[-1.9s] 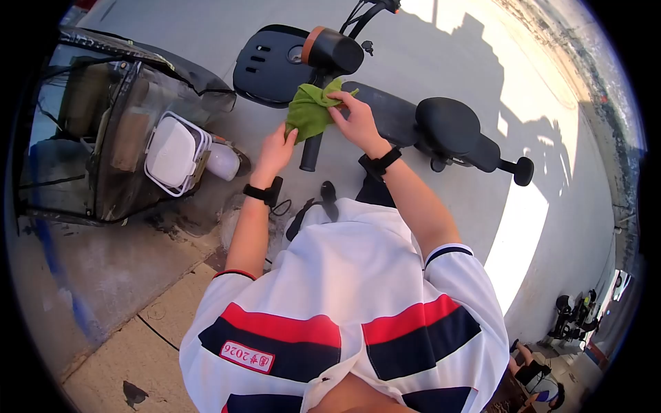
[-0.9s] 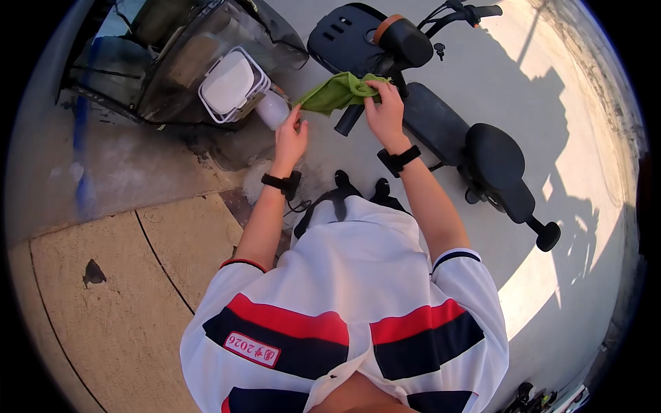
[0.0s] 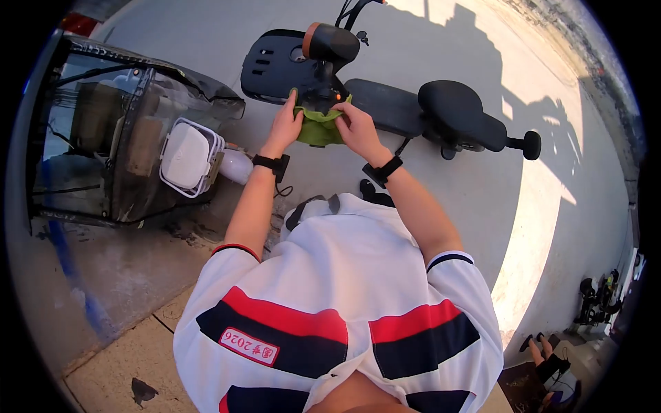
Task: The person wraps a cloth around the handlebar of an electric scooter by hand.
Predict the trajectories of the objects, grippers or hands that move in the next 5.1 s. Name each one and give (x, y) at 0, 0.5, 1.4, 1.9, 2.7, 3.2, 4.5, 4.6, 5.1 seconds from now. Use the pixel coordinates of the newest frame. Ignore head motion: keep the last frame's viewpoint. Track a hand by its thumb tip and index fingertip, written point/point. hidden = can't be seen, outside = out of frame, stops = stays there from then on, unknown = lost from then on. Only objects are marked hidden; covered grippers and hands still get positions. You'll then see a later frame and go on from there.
green cloth: (321, 126) (311, 130) (293, 132) (302, 133) (342, 146) (367, 144) (367, 116) (367, 116) (372, 121)
left hand: (303, 112)/(293, 90) (299, 127)/(301, 112) (273, 138)/(265, 124) (281, 126)/(280, 112) (327, 144)/(326, 138) (348, 147)/(348, 140) (359, 100)/(370, 83) (360, 101)/(372, 85) (356, 98)/(365, 90)
right hand: (337, 118)/(334, 109) (321, 121)/(320, 105) (312, 120)/(317, 90) (311, 138)/(319, 100) (358, 147)/(351, 115) (385, 145)/(377, 116) (385, 130)/(394, 114) (386, 130)/(396, 117) (409, 145)/(414, 142)

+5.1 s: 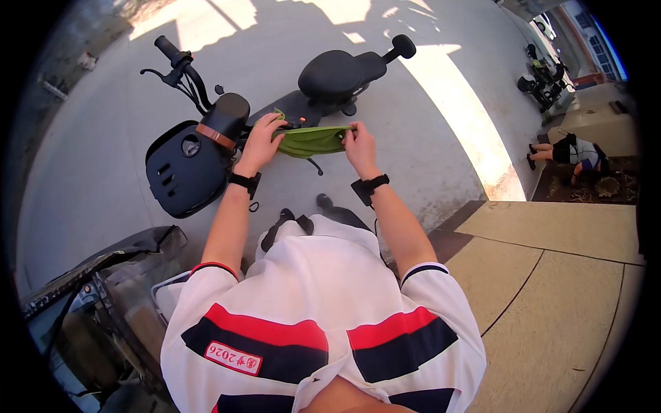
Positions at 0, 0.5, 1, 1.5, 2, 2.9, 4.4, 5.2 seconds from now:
green cloth: (309, 140) (293, 139) (304, 140) (314, 140) (306, 140) (299, 133) (305, 137) (295, 136)
left hand: (281, 135)/(283, 123) (268, 131)/(268, 120) (294, 137)/(292, 114) (296, 138)/(295, 122) (277, 129)/(279, 117) (297, 132)/(290, 117) (302, 142)/(300, 119) (286, 143)/(277, 127)
right hand: (348, 131)/(349, 126) (307, 143)/(315, 121) (324, 143)/(323, 125) (338, 142)/(339, 129) (326, 132)/(327, 127) (313, 144)/(313, 127) (328, 142)/(325, 132) (321, 143)/(321, 130)

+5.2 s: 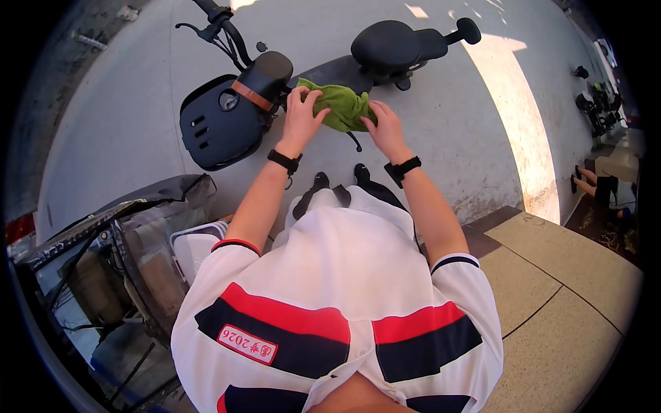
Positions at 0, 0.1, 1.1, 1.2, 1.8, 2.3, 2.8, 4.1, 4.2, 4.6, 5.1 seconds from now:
green cloth: (338, 105) (340, 107) (347, 115) (351, 115) (376, 127) (349, 125) (339, 112) (350, 121) (352, 122) (348, 107) (343, 105)
left hand: (327, 112)/(320, 93) (328, 115)/(322, 98) (322, 122)/(324, 112) (326, 123)/(330, 111) (363, 165)/(372, 159) (316, 116)/(314, 112) (312, 111)/(311, 94) (320, 112)/(319, 97) (322, 110)/(323, 98) (308, 95)/(309, 82) (334, 102)/(327, 81)
right hand: (365, 118)/(367, 104) (368, 119)/(367, 108) (371, 117)/(373, 110) (374, 117)/(379, 114) (385, 115)/(386, 109) (379, 107)/(382, 99) (360, 114)/(366, 102) (375, 122)/(383, 118) (379, 121)/(386, 118) (381, 115)/(389, 106) (366, 120)/(370, 104)

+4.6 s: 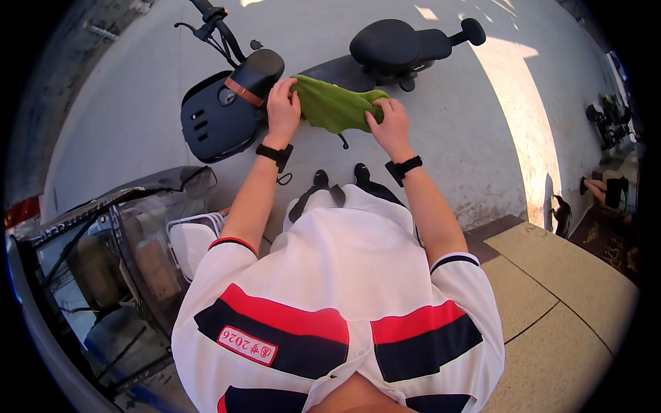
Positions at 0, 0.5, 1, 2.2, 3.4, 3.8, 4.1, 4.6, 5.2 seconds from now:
green cloth: (334, 104) (330, 102) (332, 99) (331, 103) (320, 100) (324, 100) (325, 99) (312, 98) (317, 100)
left hand: (294, 92)/(295, 79) (320, 99)/(313, 78) (326, 104)/(332, 87) (317, 102)/(321, 85) (298, 100)/(290, 81) (306, 103)/(304, 83) (314, 104)/(316, 86) (281, 91)/(279, 79) (295, 102)/(288, 83)
right hand: (368, 113)/(376, 104) (353, 118)/(358, 102) (357, 120)/(359, 109) (358, 119)/(361, 103) (344, 115)/(350, 89) (343, 115)/(347, 91) stops

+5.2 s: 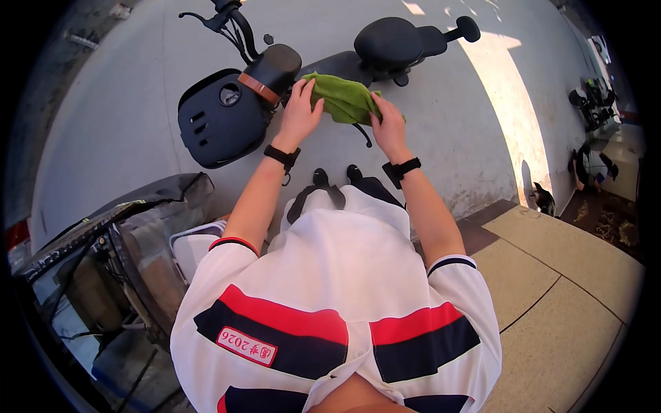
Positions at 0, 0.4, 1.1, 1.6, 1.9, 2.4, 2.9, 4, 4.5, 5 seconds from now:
green cloth: (343, 98) (345, 99) (361, 107) (342, 100) (345, 101) (363, 109) (367, 112) (366, 115) (374, 121) (349, 109)
left hand: (321, 100)/(313, 80) (333, 101)/(332, 80) (347, 109)/(354, 90) (317, 104)/(309, 84) (321, 104)/(311, 85) (352, 107)/(353, 86) (348, 108)/(342, 86) (352, 125)/(351, 114) (362, 127)/(358, 120) (326, 102)/(320, 93)
right hand: (371, 114)/(373, 94) (371, 109)/(371, 91) (397, 115)/(395, 101) (369, 108)/(369, 87) (369, 109)/(373, 89) (386, 115)/(383, 99) (399, 111)/(403, 99) (381, 122)/(382, 100) (385, 119)/(387, 101) (374, 115)/(376, 95)

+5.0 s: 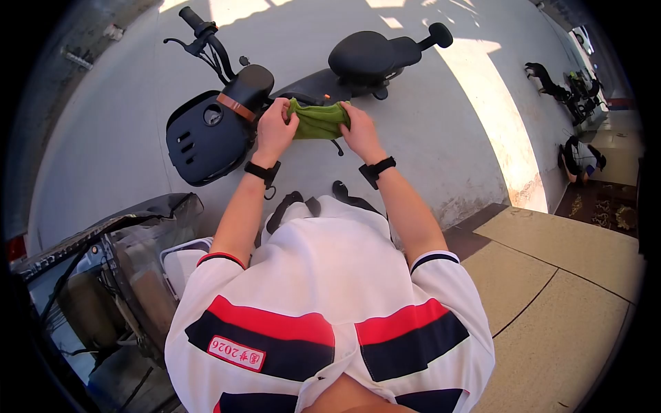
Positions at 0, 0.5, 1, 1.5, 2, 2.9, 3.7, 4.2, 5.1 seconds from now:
green cloth: (317, 120) (332, 125) (314, 116) (325, 120) (318, 121) (321, 120) (319, 117) (319, 121) (310, 123)
left hand: (294, 115)/(288, 106) (309, 119)/(304, 109) (279, 101)/(275, 98) (305, 107)/(306, 91) (295, 114)/(290, 109) (303, 106)/(307, 88) (302, 127)/(309, 110) (299, 124)/(300, 103) (279, 123)/(279, 113)
right hand: (342, 124)/(343, 104) (362, 131)/(364, 110) (333, 121)/(336, 95) (353, 127)/(351, 109) (339, 122)/(337, 102) (347, 125)/(345, 106) (331, 117)/(326, 95) (336, 126)/(324, 112) (331, 122)/(328, 101)

